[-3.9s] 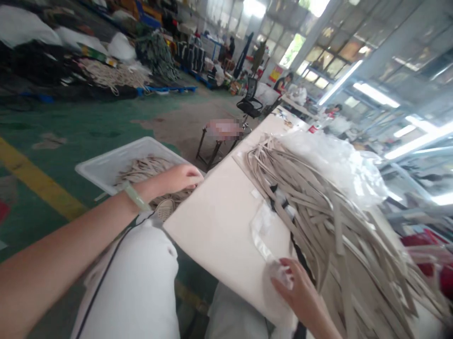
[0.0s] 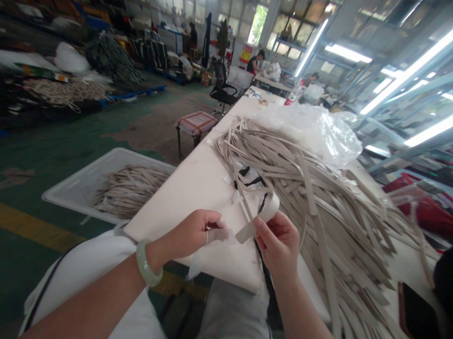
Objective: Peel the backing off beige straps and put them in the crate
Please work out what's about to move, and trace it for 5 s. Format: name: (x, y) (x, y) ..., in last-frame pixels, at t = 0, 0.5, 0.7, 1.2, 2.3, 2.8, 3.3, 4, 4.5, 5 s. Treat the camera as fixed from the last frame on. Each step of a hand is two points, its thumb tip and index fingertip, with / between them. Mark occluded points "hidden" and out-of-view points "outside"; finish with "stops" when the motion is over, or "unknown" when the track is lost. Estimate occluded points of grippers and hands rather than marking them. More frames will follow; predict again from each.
beige strap: (271, 201) (254, 208) (253, 237) (287, 262) (268, 272) (256, 274) (272, 229) (208, 274) (173, 313) (176, 323)
clear plastic backing strip: (202, 254) (201, 257) (197, 277) (197, 285) (192, 276) (192, 289) (233, 191) (241, 239) (230, 233) (196, 307)
left hand: (233, 234)/(223, 239) (230, 242)/(222, 244) (216, 272)/(213, 272) (231, 272)/(229, 276) (217, 273)/(220, 272) (227, 284)/(237, 275) (225, 252)/(216, 260) (227, 255)/(230, 255) (226, 236)/(220, 258) (225, 234)/(228, 243)
right hand: (255, 220)/(256, 222) (234, 229)/(235, 232) (254, 214)/(237, 220) (238, 264)/(226, 252) (308, 254)/(280, 233) (244, 258)/(222, 256) unknown

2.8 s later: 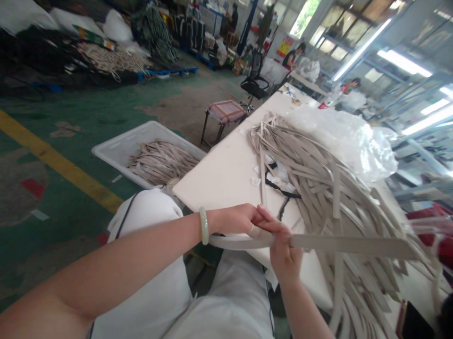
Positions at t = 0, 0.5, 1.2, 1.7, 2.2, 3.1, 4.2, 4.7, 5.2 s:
beige strap: (297, 242) (309, 214) (255, 232) (226, 253) (224, 261) (210, 262) (277, 201) (285, 185) (184, 175)
clear plastic backing strip: (237, 242) (275, 176) (289, 213) (276, 207) (240, 256) (218, 259) (251, 209) (247, 191) (157, 163)
left hand: (269, 245)/(275, 241) (258, 225)/(251, 229) (282, 219)/(274, 224) (278, 207)/(265, 224) (271, 208)/(269, 216) (276, 208)/(266, 218) (247, 205)/(246, 199) (235, 195)/(236, 202) (152, 125)/(158, 132)

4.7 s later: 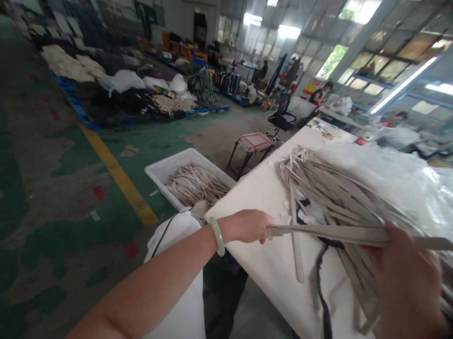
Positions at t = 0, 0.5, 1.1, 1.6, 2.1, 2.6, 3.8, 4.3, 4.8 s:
beige strap: (326, 233) (220, 205) (197, 170) hidden hidden hidden hidden hidden hidden
beige strap: (292, 209) (292, 209) (292, 209) (292, 209) (291, 202) (296, 206) (293, 200) (292, 194) (313, 205)
clear plastic backing strip: (280, 231) (201, 191) (186, 169) hidden hidden hidden hidden hidden hidden
clear plastic backing strip: hidden hidden hidden hidden hidden hidden (292, 210) (278, 232) (224, 168)
left hand: (267, 233)/(267, 240) (203, 160)/(205, 166) (160, 155)/(162, 157) (229, 174)/(228, 175) (301, 261)/(301, 265) (306, 254)/(298, 255) (286, 198)/(271, 205) (266, 237)/(256, 229) (223, 162)/(215, 165)

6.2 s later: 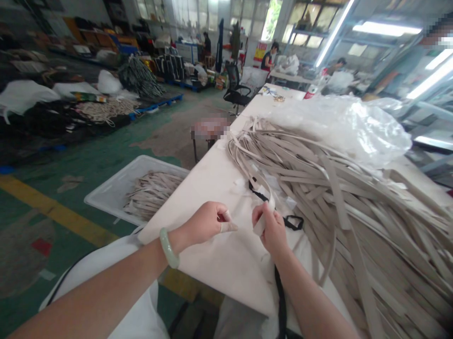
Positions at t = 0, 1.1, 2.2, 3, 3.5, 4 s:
beige strap: (262, 185) (262, 201) (267, 222) (239, 239) (248, 199) hidden
clear plastic backing strip: (230, 235) (219, 247) (206, 261) (211, 269) (219, 239) hidden
left hand: (243, 231)/(229, 229) (237, 239)/(230, 249) (229, 253)/(213, 255) (230, 272)/(241, 258) (239, 222)/(239, 238) (229, 198)/(233, 206)
right hand: (262, 203)/(253, 220) (238, 227)/(223, 221) (285, 200)/(271, 200) (252, 220)/(236, 218) unknown

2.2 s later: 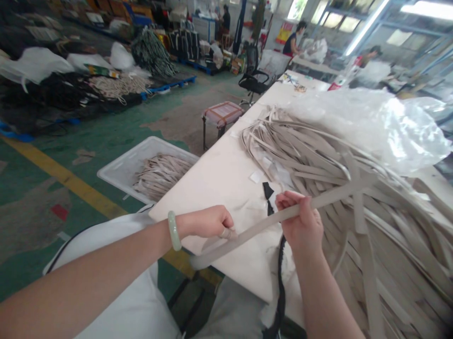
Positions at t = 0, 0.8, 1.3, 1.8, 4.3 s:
beige strap: (283, 216) (253, 229) (264, 189) hidden (141, 161)
clear plastic backing strip: (216, 245) (222, 253) (229, 225) hidden (135, 159)
left hand: (240, 241)/(223, 240) (244, 259)/(252, 247) (252, 212)/(250, 227) (251, 185)/(251, 194) (90, 139)/(99, 141)
right hand: (307, 196)/(290, 193) (268, 211)/(251, 207) unknown

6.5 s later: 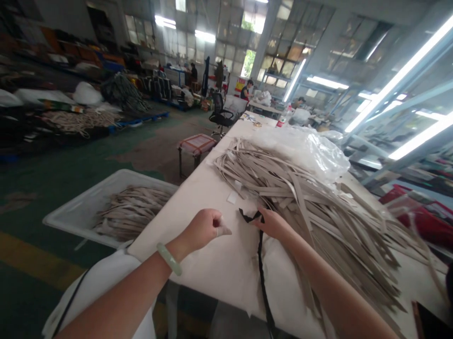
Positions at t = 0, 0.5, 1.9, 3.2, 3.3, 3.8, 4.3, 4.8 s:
beige strap: (297, 193) (298, 192) (322, 169) (287, 207) (284, 206) (273, 208) (246, 225) (221, 254)
clear plastic backing strip: (177, 278) (190, 278) (189, 277) (202, 277) (204, 277) (204, 282) (194, 282) (189, 285)
left hand: (235, 231)/(218, 231) (233, 242)/(218, 238) (225, 235)/(214, 235) (239, 254)/(229, 250) (238, 252)/(230, 251) (237, 250)/(241, 230) (228, 249)/(230, 227) (224, 252)/(226, 226)
right hand: (253, 220)/(254, 212) (298, 209)/(307, 210) (323, 172)/(326, 181) (253, 231)/(253, 234) (249, 235)/(249, 239) (239, 236)/(246, 245) (229, 240)/(225, 240) (230, 230)/(223, 228)

